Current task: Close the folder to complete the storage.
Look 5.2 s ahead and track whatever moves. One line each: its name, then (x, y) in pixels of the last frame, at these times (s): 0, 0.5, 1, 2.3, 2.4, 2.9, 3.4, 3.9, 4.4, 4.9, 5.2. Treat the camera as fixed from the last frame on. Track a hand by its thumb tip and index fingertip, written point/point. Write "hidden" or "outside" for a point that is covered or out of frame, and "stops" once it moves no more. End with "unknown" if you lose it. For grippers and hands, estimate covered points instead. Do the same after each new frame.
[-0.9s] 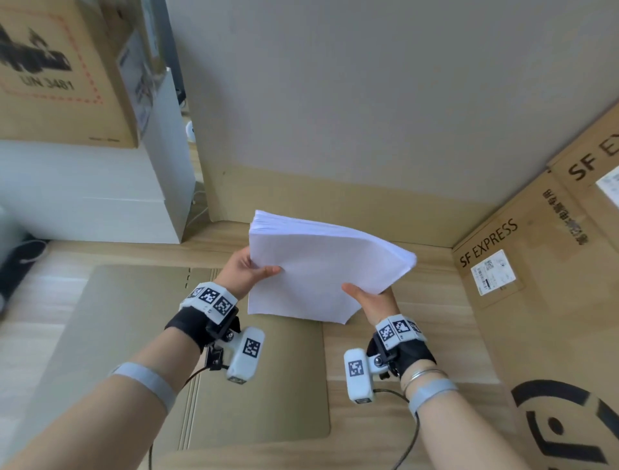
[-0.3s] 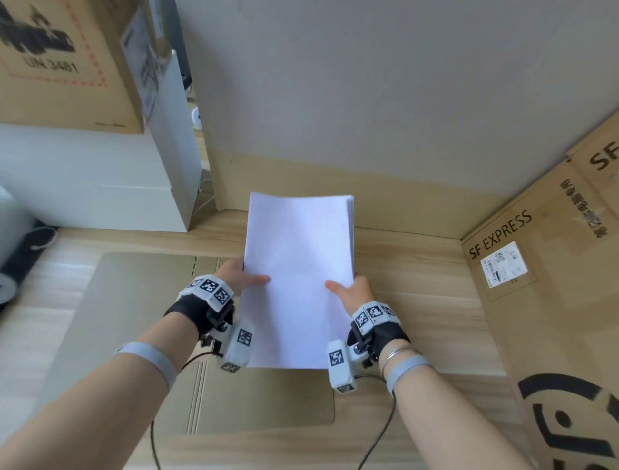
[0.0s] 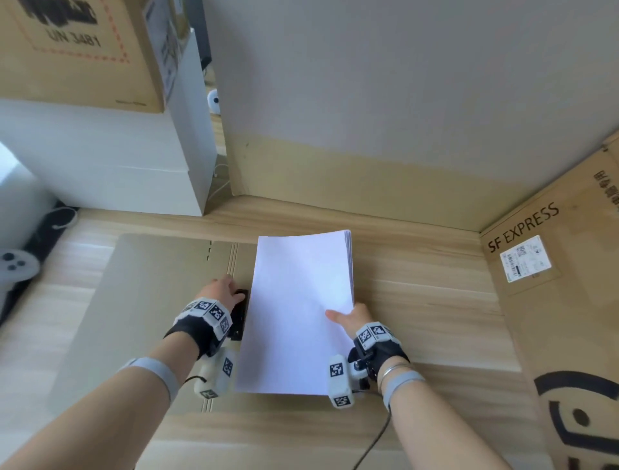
stack of white paper: (299, 312) (322, 315) (320, 311) (306, 315) stops
tan clip folder: (208, 322) (208, 322) (208, 322) (208, 322) (208, 322) (208, 322) (208, 322) (208, 322) (228, 316) (214, 326) (175, 457)
left hand: (244, 298)/(234, 293) (265, 303)/(251, 294) (268, 301)/(254, 291) (253, 300)/(261, 292) (255, 302)/(260, 298) (263, 301)/(265, 289) (265, 302)/(268, 286) (251, 289)/(253, 270) (164, 299)/(141, 289) (140, 283)/(146, 261) (187, 247)/(201, 248)
right hand: (324, 310)/(347, 310) (343, 321)/(357, 324) (342, 313)/(359, 316) (334, 313)/(354, 312) (333, 314)/(350, 314) (331, 311)/(355, 308) (343, 310)/(353, 314) (355, 312)/(360, 318) (355, 312)/(359, 313) (357, 315)/(362, 314) (360, 319)/(361, 317)

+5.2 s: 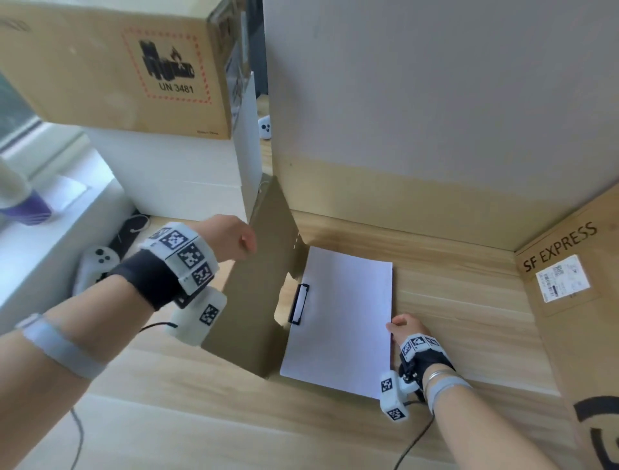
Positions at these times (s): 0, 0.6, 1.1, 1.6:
tan clip folder: (285, 310) (347, 316) (347, 320) (382, 304)
left hand: (243, 246)/(252, 249) (392, 338)/(396, 337) (323, 313)/(316, 287) (360, 308)/(355, 283)
right hand: (388, 326)/(389, 326) (414, 339)/(406, 342) (394, 328)/(394, 324) (412, 318)/(433, 302)

